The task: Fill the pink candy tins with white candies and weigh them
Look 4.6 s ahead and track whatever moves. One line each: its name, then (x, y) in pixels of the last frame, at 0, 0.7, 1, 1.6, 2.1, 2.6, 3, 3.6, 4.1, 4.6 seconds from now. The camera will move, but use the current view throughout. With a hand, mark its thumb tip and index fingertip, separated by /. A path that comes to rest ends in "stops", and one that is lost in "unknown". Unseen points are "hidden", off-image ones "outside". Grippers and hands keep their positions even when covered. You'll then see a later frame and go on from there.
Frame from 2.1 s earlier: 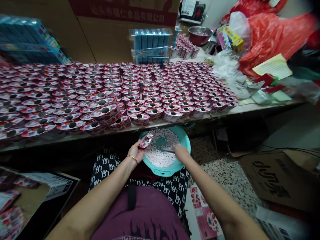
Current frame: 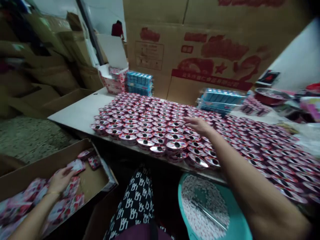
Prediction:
metal scoop: (210, 215) (203, 208) (201, 211) (206, 208) (226, 219) (213, 211) (201, 206) (219, 205) (224, 207) (195, 203)
pink candy tin: (85, 154) (86, 152) (98, 165) (158, 231) (202, 206) (187, 191) (185, 184) (199, 191) (201, 193) (195, 185)
left hand: (82, 167)/(79, 165) (92, 154)/(88, 152) unknown
right hand: (187, 125)/(183, 119) (219, 225)/(213, 222) (211, 224)/(208, 226) (210, 217)/(207, 219) (241, 237)/(235, 232) (217, 217)/(210, 213) (214, 227)/(203, 219) (236, 223)/(225, 216) (246, 228)/(233, 224) (209, 217)/(201, 211)

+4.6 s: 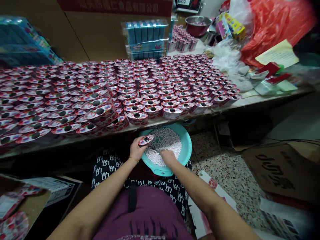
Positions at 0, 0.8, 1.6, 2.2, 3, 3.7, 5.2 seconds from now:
metal scoop: (157, 151) (163, 143) (167, 145) (167, 145) (167, 145) (167, 145) (160, 154)
pink candy tin: (146, 141) (150, 143) (140, 144) (156, 147) (153, 146) (53, 98) hidden
left hand: (147, 144)/(145, 138) (150, 145)/(151, 138) (142, 148)/(140, 141) (157, 152)/(157, 144) (156, 150)/(154, 142) (58, 100)/(45, 92) unknown
right hand: (166, 154)/(162, 153) (174, 146)/(169, 149) (157, 158)/(156, 155) (164, 133)/(163, 134) (165, 135)/(165, 133) (168, 154)/(168, 152) (165, 158)/(163, 157)

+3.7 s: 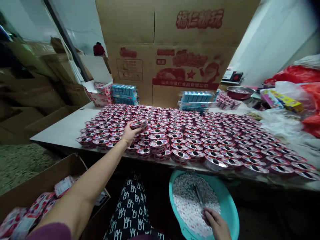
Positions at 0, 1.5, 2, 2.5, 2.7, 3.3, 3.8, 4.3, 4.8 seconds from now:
metal scoop: (199, 197) (192, 207) (197, 194) (187, 203) (192, 200) (202, 194) (210, 200) (202, 192) (202, 192)
pink candy tin: hidden hidden (139, 184) (178, 194) (173, 182) (184, 182) (187, 187) (187, 189) (179, 181)
right hand: (206, 211)/(203, 209) (198, 217)/(194, 213) (202, 207)/(200, 205) (196, 214)/(191, 211) (208, 216)/(199, 210) (221, 212)/(212, 208) (229, 218)/(221, 213) (217, 197)/(215, 200) unknown

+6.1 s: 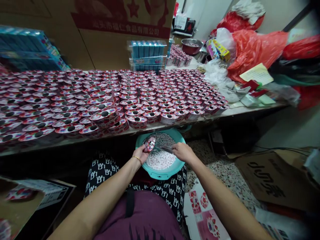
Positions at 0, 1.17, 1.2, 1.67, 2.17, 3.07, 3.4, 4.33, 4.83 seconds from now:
metal scoop: (165, 150) hidden hidden (154, 153) (154, 153) (157, 153) (153, 161) (156, 155) (162, 148)
pink candy tin: (150, 144) (140, 152) (138, 153) (108, 79) (91, 86) hidden hidden hidden hidden
pink candy tin: (19, 195) (19, 195) (19, 195) (19, 195) (19, 195) outside (120, 166) (137, 147) (146, 145)
left hand: (145, 145)/(146, 143) (139, 147)/(141, 147) (137, 147)/(139, 147) (85, 157)/(93, 155) (12, 184)/(30, 179) outside (118, 168)/(121, 156) (139, 146)/(135, 144) (143, 144)/(145, 142)
right hand: (175, 150)/(173, 153) (141, 155)/(137, 142) (140, 156)/(135, 144) (113, 77)/(109, 66) (86, 77)/(88, 75) (165, 156)/(162, 156) (163, 165)/(161, 164) (169, 160)/(165, 162) (173, 152)/(170, 155)

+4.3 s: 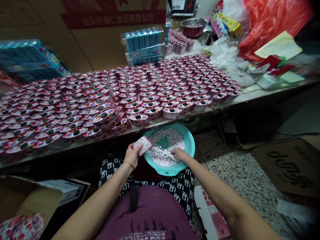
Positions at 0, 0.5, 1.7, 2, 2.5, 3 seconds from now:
metal scoop: (162, 152) (167, 145) (161, 155) (167, 145) (162, 142) (167, 143)
pink candy tin: (142, 145) (151, 143) (142, 145) (146, 144) (150, 141) (149, 142)
left hand: (143, 144)/(140, 142) (148, 142)/(149, 140) (137, 147)/(138, 144) (143, 144)/(144, 141) (147, 143)/(147, 139) (146, 143)/(147, 139)
right hand: (175, 156)/(172, 158) (179, 148)/(176, 152) (174, 158)/(167, 158) (180, 151)/(171, 150) (175, 144)/(171, 147) (179, 146)/(173, 146)

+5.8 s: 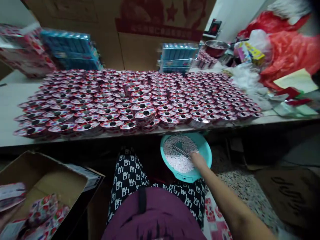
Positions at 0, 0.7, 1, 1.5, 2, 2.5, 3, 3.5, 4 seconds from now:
metal scoop: (182, 151) (179, 156) (177, 158) (187, 149) (191, 149) (176, 162) (189, 149) (193, 151) (187, 157)
pink candy tin: hidden (162, 158) (161, 154) (172, 146) (176, 147) (171, 145) (172, 146) (177, 147) (171, 147)

